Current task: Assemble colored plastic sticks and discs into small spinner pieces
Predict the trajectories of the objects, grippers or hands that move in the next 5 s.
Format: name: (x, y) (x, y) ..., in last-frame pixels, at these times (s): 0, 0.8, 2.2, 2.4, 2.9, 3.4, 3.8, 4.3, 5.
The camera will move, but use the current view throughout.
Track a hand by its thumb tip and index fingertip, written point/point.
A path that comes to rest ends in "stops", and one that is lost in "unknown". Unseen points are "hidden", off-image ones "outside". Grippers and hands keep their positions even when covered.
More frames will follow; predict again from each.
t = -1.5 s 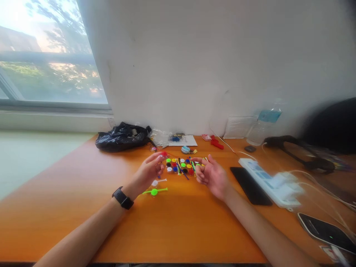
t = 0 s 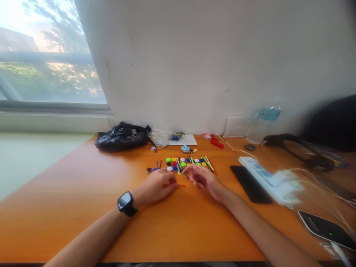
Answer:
red spinner: (179, 185) (162, 183) (169, 184) (157, 184) (142, 186) stops
green spinner: hidden hidden (162, 190) (148, 189) (131, 189) stops
blue disc: (155, 169) (155, 169) (155, 169) (155, 169) (155, 169) (155, 169) (175, 174) (181, 187) (181, 188)
left hand: (176, 183)/(174, 185) (163, 183)/(163, 184) (159, 192)/(170, 187) (145, 191)/(156, 184) (154, 171)/(155, 166) (158, 168)/(158, 169) (177, 176)/(176, 178) (181, 190)/(179, 190) (178, 188)/(176, 194)
right hand: (193, 166)/(185, 172) (192, 167)/(185, 174) (192, 167)/(185, 176) (192, 167)/(185, 176) (191, 168)/(184, 177) (192, 167)/(185, 177) (196, 162)/(189, 172) (187, 175)/(186, 179) (183, 189)/(185, 192)

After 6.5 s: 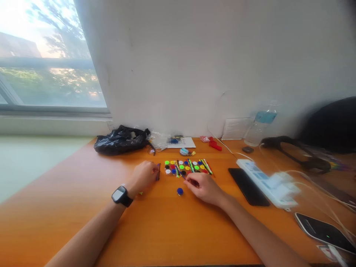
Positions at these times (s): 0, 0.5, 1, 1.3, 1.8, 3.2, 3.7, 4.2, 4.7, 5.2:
blue stick: (157, 171) (156, 156) (160, 163) (167, 168) (177, 176) (179, 189) stops
left hand: (156, 172)/(156, 178) (160, 157)/(159, 158) (168, 162)/(162, 161) (174, 171)/(169, 170) (182, 180)/(176, 180) (181, 192)/(177, 196) (180, 193)/(178, 197) (180, 193)/(180, 190) (171, 168)/(175, 169) (163, 167)/(163, 167)
right hand: (186, 182)/(190, 187) (186, 181)/(190, 187) (186, 181)/(190, 188) (185, 180)/(186, 185) (184, 176)/(182, 174) (184, 189)/(191, 193) (184, 189)/(191, 193) (187, 175)/(188, 182) (187, 179)/(198, 198) (191, 168)/(192, 183)

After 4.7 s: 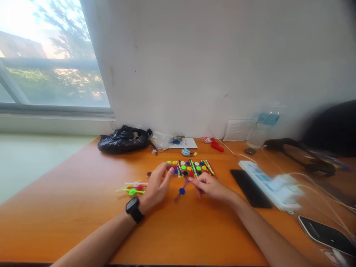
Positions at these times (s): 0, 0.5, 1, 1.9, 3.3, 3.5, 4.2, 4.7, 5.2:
blue stick: (182, 191) (183, 191) (183, 191) (183, 191) (183, 191) (183, 191) (189, 185) (179, 189) (165, 194)
black disc: (149, 174) hidden hidden (179, 177) (188, 172) (189, 171) (189, 171) (189, 171) (185, 183)
left hand: (173, 168)/(177, 170) (165, 167)/(166, 167) (153, 170)/(156, 172) (181, 179)/(180, 176) (178, 180)/(183, 182) (181, 184)/(185, 184) (191, 202)/(191, 199) (185, 195)/(173, 197) (165, 171)/(163, 177)
right hand: (189, 179)/(200, 199) (193, 169)/(195, 183) (192, 170)/(194, 184) (185, 181)/(183, 177) (191, 170)/(192, 173) (192, 169)/(193, 172) (192, 169)/(192, 172) (192, 169)/(193, 172) (185, 179)/(186, 184)

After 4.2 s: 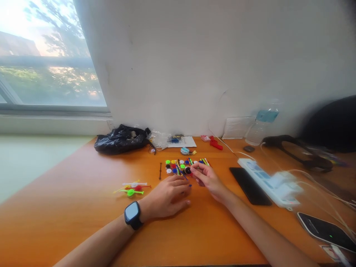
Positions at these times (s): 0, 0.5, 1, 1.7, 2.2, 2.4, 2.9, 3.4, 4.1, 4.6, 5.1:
blue stick: (189, 185) (178, 190) (163, 196) stops
black disc: (188, 171) (188, 170) (184, 182) (184, 188) stops
black stick: (160, 171) (160, 171) (161, 169) (161, 168) (160, 168) (160, 166) (164, 160) (180, 174) (181, 178) (182, 185) (182, 186)
left hand: (191, 202)/(190, 199) (184, 194)/(172, 197) (164, 170)/(162, 177) (158, 173)/(159, 177) (158, 171)/(160, 172) (157, 169)/(160, 168) (164, 163)/(166, 164) (177, 176)/(180, 175) (182, 181)/(186, 180) (182, 186)/(184, 191) (181, 187)/(183, 191)
right hand: (191, 168)/(192, 171) (191, 168)/(192, 171) (184, 179)/(186, 183) (184, 188)/(185, 191) (183, 190)/(188, 192) (183, 189)/(188, 192) (188, 176)/(188, 178) (188, 177)/(185, 176) (188, 177)/(189, 181) (190, 185)/(192, 187) (189, 186)/(192, 188)

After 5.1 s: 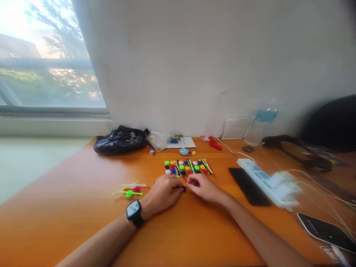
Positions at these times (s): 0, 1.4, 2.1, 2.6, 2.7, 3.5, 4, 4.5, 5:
red spinner: (137, 190) (137, 190) (137, 190) (137, 190) (137, 190) (140, 188) (141, 188) (152, 190) (164, 192)
green spinner: (129, 194) (129, 194) (129, 194) (129, 194) (129, 194) (129, 194) (131, 196) (144, 197) (159, 199)
blue stick: (160, 197) (160, 197) (160, 197) (160, 197) (160, 197) (160, 197) (160, 197) (160, 197) (167, 203)
left hand: (180, 187)/(182, 192) (179, 188)/(178, 195) (180, 189)/(180, 192) (168, 176)/(168, 179) (167, 176)/(168, 179) (158, 164)/(158, 169) (136, 193)/(143, 188) (147, 187)/(155, 179) (168, 196)/(164, 197)
right hand: (188, 187)/(191, 188) (186, 187)/(188, 190) (189, 182)/(190, 185) (192, 177)/(191, 185) (193, 176)/(199, 195) (201, 166)/(202, 184) (200, 167)/(201, 183) (199, 168)/(199, 185) (195, 175)/(196, 186)

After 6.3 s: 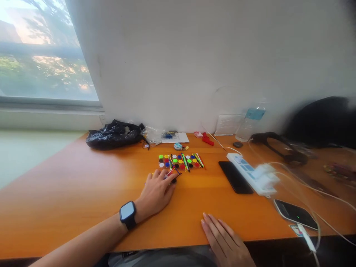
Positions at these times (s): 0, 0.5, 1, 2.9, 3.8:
green spinner: hidden hidden hidden (166, 194) (158, 193)
yellow spinner: hidden hidden (168, 190) hidden (150, 186)
left hand: (173, 185)/(179, 175) (172, 185)/(177, 179) (174, 187)/(176, 180) (178, 191)/(177, 176) unknown
right hand: (208, 246)/(200, 225) (245, 172)/(228, 163) (239, 171)/(215, 165) unknown

